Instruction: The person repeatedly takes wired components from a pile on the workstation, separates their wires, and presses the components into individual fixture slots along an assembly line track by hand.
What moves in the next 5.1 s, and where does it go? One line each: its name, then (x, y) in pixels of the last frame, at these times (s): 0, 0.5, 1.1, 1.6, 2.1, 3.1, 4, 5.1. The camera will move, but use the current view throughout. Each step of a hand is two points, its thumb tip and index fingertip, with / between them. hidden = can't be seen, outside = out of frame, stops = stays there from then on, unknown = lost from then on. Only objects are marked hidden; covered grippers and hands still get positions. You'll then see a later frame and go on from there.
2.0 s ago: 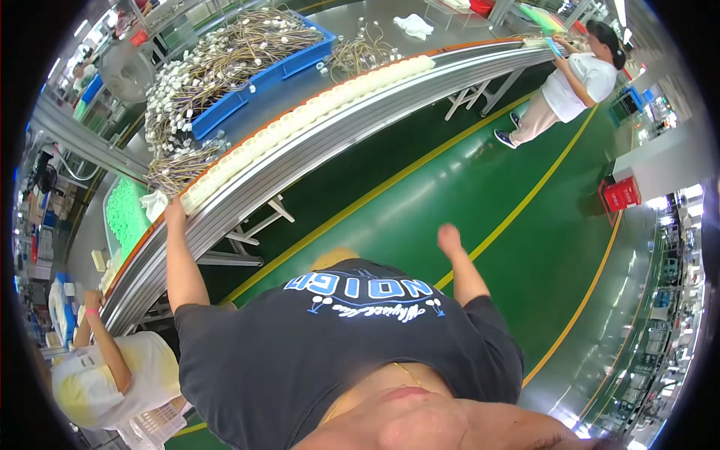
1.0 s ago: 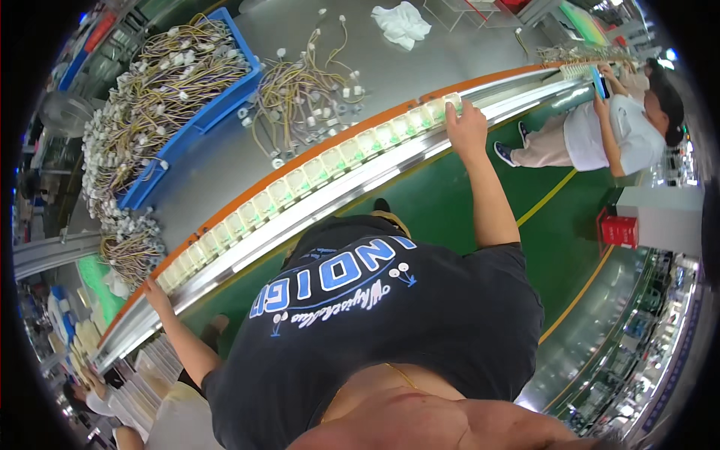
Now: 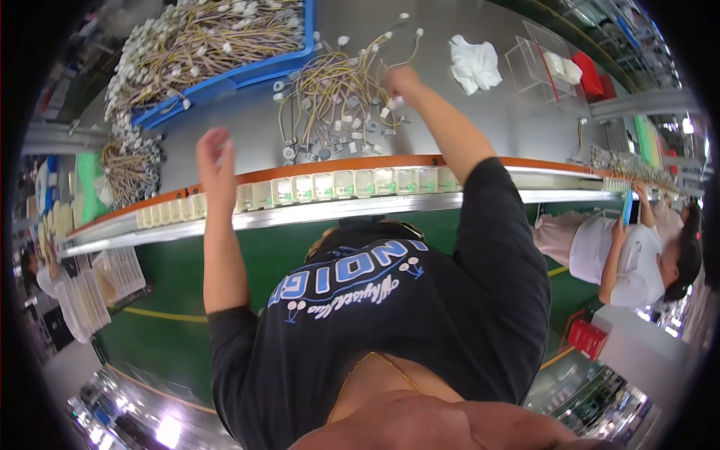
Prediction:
small round motor with wires: (394, 92) (435, 47) (441, 119) (464, 133) (473, 147) (472, 173) stops
left hand: (229, 141)/(219, 127) (417, 75)/(418, 62) (441, 122)/(434, 116) (466, 145)/(456, 130) (461, 155)/(461, 140) (462, 188)/(465, 158) (461, 174)/(462, 162) (446, 111)/(443, 115)
right hand: (382, 81)/(382, 83) (489, 29)/(467, 38) (506, 123)/(502, 106) (466, 127)/(468, 133) (473, 149)/(473, 142) (473, 173)/(472, 167) (493, 127)/(494, 124) (554, 71)/(554, 73)

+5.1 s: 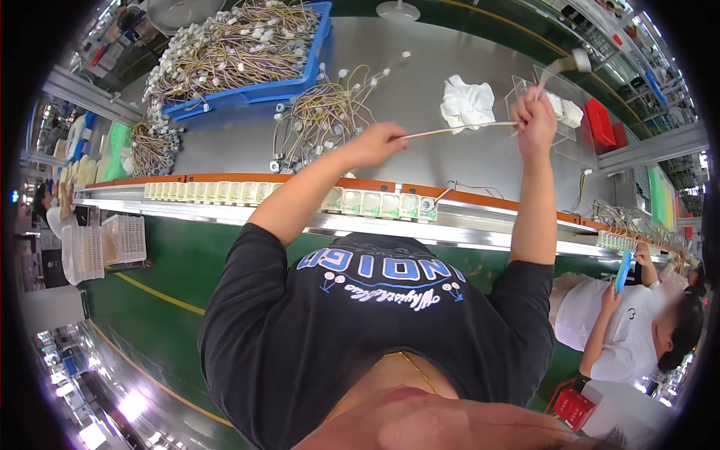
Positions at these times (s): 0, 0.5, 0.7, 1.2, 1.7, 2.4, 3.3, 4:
small round motor with wires: (478, 125) (416, 153) (410, 154) (413, 171) (408, 183) (404, 204) (408, 204) (411, 201)
left hand: (407, 141)/(406, 146) (415, 160)/(412, 144) (408, 160)/(403, 152) (414, 181)/(410, 163) (411, 193)/(408, 178) (401, 216)/(402, 189) (382, 165)/(385, 151) (314, 49)/(310, 58)
right hand: (521, 99)/(520, 100) (424, 154)/(421, 147) (421, 158)/(419, 155) (419, 173)/(420, 180) (415, 184)/(414, 177) (412, 208)/(407, 198) (443, 171)/(446, 171) (425, 136)/(419, 106)

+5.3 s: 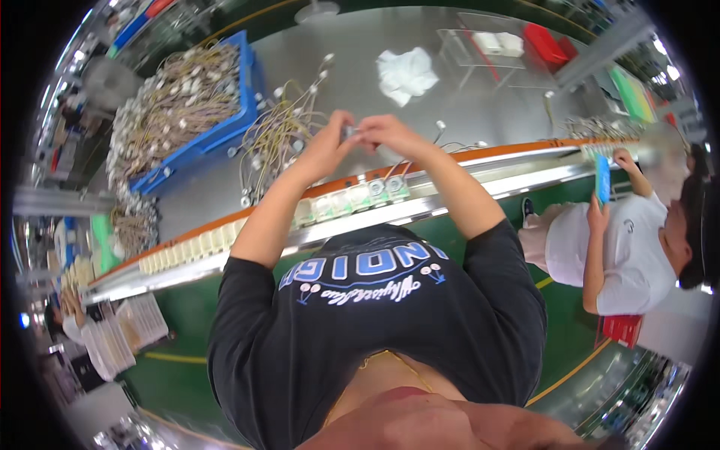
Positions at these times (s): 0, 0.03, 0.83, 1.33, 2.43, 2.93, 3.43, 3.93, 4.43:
small round motor with wires: (351, 133) (348, 133) (352, 173) (354, 195) (350, 198) (362, 194) stops
small round motor with wires: hidden hidden hidden hidden hidden hidden (255, 138) (251, 103) (288, 114)
left hand: (348, 138)/(343, 123) (351, 141)/(345, 125) (361, 192)/(353, 169) (360, 211)/(354, 184) (358, 205)/(353, 181) (349, 194)/(348, 177) (266, 135)/(263, 131) (241, 109)/(244, 113) (284, 112)/(286, 99)
right hand: (358, 136)/(358, 142) (360, 135)/(360, 142) (360, 171)/(359, 166) (365, 196)/(360, 189) (365, 200)/(358, 193) (407, 149)/(406, 144) (402, 148)/(402, 148) (374, 133)/(363, 108) (311, 114)/(301, 94)

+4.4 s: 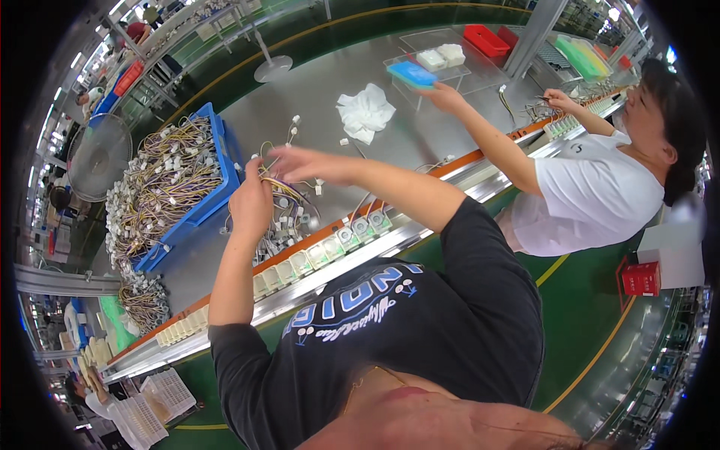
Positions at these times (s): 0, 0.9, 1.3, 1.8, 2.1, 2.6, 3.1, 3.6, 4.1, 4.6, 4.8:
small round motor with wires: (266, 177) (323, 192) (319, 209) (318, 224) (327, 224) (336, 248) (333, 243) (350, 241) (330, 244) stops
small round motor with wires: hidden hidden hidden hidden hidden hidden hidden (240, 218) (247, 178) (223, 155) (230, 171)
left hand: (262, 176)/(261, 164) (324, 203)/(319, 194) (328, 213)/(315, 200) (324, 232)/(312, 222) (328, 244)/(314, 227) (338, 258)/(325, 236) (330, 247)/(322, 233) (252, 203)/(246, 202) (241, 178)/(245, 183) (228, 173)/(198, 158) (240, 181)/(215, 163)
right hand: (286, 173)/(273, 156) (329, 192)/(321, 188) (326, 206)/(328, 207) (323, 226)/(316, 221) (326, 224)/(323, 220) (342, 246)/(331, 241) (337, 234)/(332, 230) (376, 179)/(382, 175) (308, 172)/(291, 148) (195, 122)/(217, 156) (212, 100)/(233, 138)

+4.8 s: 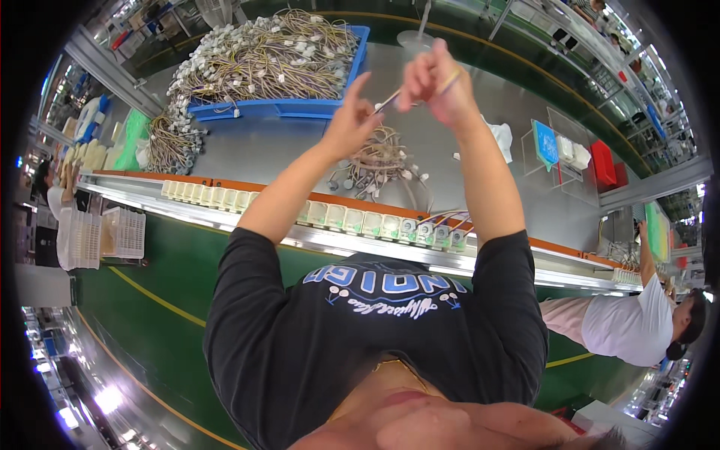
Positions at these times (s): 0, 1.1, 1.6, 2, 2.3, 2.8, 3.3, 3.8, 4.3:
small round motor with wires: (388, 101) (403, 181) (412, 190) (409, 200) (397, 217) (384, 223) (387, 220) stops
left hand: (378, 115)/(368, 82) (402, 189)/(400, 174) (409, 200)/(408, 185) (405, 211)/(405, 196) (385, 236)/(392, 206) (383, 239)/(390, 211) (384, 226)/(387, 211) (387, 224)/(387, 214) (358, 163)/(351, 153)
right hand: (442, 40)/(431, 83) (496, 199)/(503, 202) (417, 190)/(418, 192) (413, 204)/(411, 197) (400, 217)/(399, 210) (393, 230)/(391, 220) (399, 226)/(398, 218) (470, 196)/(476, 190) (392, 150)/(393, 151)

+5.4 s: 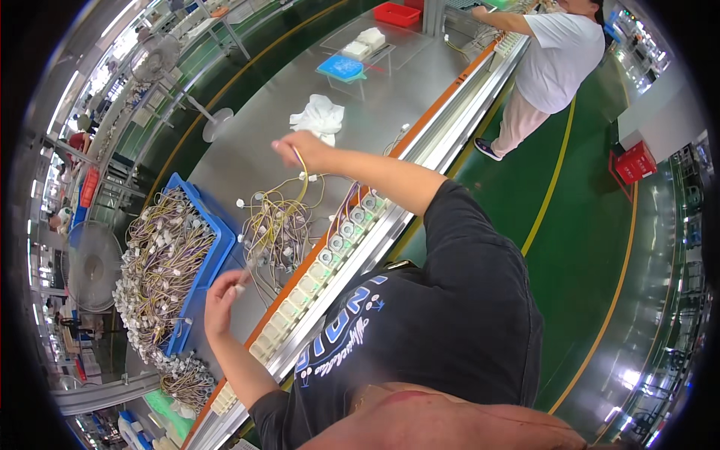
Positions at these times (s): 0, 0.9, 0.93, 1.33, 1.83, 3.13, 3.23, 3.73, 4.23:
small round motor with wires: (281, 202) (247, 278) (252, 279) (255, 271) (259, 277) (299, 277) (324, 266) (279, 284) (279, 284)
small round motor with wires: hidden hidden hidden hidden hidden hidden hidden (238, 244) (208, 236)
left hand: (237, 282)/(237, 267) (265, 272)/(259, 268) (273, 270)/(265, 263) (302, 249)/(288, 242) (306, 257)/(291, 252) (319, 274)/(311, 267) (312, 273)/(306, 265) (236, 246)/(241, 250) (202, 263)/(200, 268)
right hand: (267, 147)/(280, 155) (344, 138)/(355, 138) (348, 149)/(356, 148) (296, 241)/(296, 239) (302, 252)/(294, 249) (340, 170)/(340, 166) (351, 163)/(350, 158) (269, 232)/(255, 222) (220, 205)/(223, 200)

